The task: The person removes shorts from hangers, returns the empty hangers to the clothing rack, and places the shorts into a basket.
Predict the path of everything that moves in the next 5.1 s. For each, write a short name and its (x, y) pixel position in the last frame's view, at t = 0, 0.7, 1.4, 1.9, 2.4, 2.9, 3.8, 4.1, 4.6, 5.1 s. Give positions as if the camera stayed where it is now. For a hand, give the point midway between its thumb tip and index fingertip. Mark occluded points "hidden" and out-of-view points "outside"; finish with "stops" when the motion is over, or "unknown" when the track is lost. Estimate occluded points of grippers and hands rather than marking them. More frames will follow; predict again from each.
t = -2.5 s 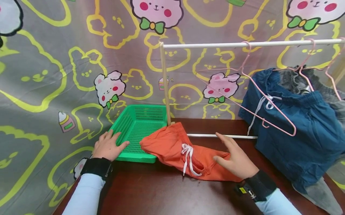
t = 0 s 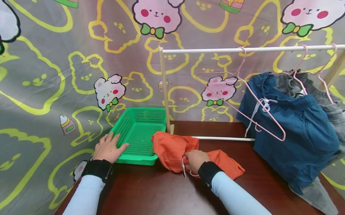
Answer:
orange shorts: (184, 153) (179, 152) (167, 148) (153, 133) (140, 118) (137, 129) (140, 141) (141, 141) (144, 141) (144, 141)
right hand: (185, 165) (185, 156) (172, 136) (160, 118) (147, 97) (144, 109) (144, 139) (146, 140) (154, 134) (167, 133)

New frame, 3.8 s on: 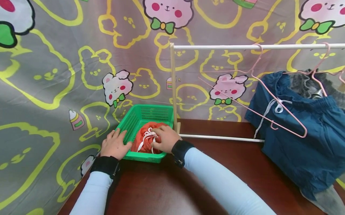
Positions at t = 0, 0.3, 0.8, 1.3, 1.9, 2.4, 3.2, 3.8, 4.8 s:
left hand: (127, 136) (127, 136) (128, 135) (128, 135) (129, 134) (129, 134) (131, 131) (149, 112) (179, 86)
right hand: (151, 136) (153, 137) (161, 132) (174, 131) (213, 141) (238, 147) (248, 153) unknown

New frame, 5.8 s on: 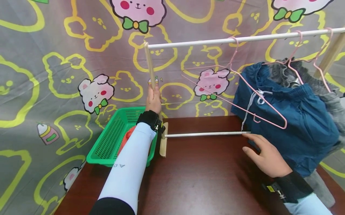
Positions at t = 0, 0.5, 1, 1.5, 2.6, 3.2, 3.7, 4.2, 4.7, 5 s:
blue shorts: (287, 118) (287, 118) (287, 118) (285, 118) (277, 116) (279, 125) (274, 135) (264, 141) (250, 147) (243, 151)
pink hanger: (293, 71) (293, 71) (293, 71) (293, 71) (283, 73) (279, 85) (263, 106) (254, 113) (238, 120) (230, 123)
right hand: (242, 141) (253, 131) (292, 102) (309, 90) (320, 87) (327, 98) (315, 112) (302, 118) (285, 125) (275, 126)

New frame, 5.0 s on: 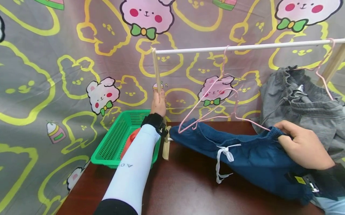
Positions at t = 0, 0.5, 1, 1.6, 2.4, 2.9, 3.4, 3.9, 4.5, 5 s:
blue shorts: (245, 156) (238, 159) (232, 157) (227, 155) (227, 157) (226, 163) (225, 164) (222, 166) (219, 164) (216, 163)
pink hanger: (233, 128) (222, 132) (218, 131) (218, 130) (217, 131) (216, 134) (213, 135) (210, 137) (209, 135) (207, 133)
left hand: (163, 91) (163, 91) (163, 91) (161, 96) (174, 130) (176, 135) (183, 138) (190, 137) (189, 134) (186, 133)
right hand: (278, 133) (264, 137) (259, 135) (258, 134) (257, 136) (252, 137) (249, 137) (244, 138) (243, 136) (243, 142)

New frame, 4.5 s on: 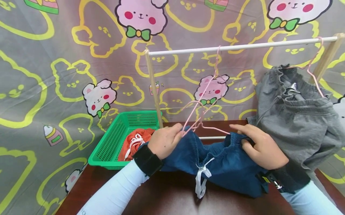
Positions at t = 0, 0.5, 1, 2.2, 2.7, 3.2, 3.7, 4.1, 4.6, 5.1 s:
blue shorts: (213, 163) (210, 162) (207, 159) (205, 157) (201, 157) (201, 157) (198, 162) (198, 165) (192, 167) (192, 168)
pink hanger: (203, 134) (201, 133) (197, 131) (192, 127) (188, 125) (188, 122) (190, 125) (193, 127) (195, 129) (197, 131)
left hand: (183, 134) (180, 133) (175, 131) (169, 130) (165, 126) (166, 121) (168, 127) (170, 128) (172, 129) (173, 130)
right hand: (236, 134) (236, 141) (248, 138) (260, 140) (259, 143) (255, 145) (242, 149) (241, 152) (239, 152) (250, 137)

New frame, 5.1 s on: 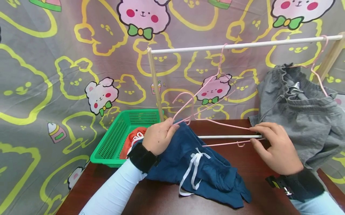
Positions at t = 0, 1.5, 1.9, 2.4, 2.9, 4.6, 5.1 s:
blue shorts: (193, 166) (190, 170) stops
pink hanger: (198, 129) (207, 134) (211, 134) (217, 136) (224, 133) (266, 92) (265, 89)
left hand: (175, 129) (170, 134) (164, 143) (161, 152) (163, 146) (162, 142) (162, 141)
right hand: (252, 136) (261, 138) (269, 138) (281, 136) (291, 135) (327, 130) unknown

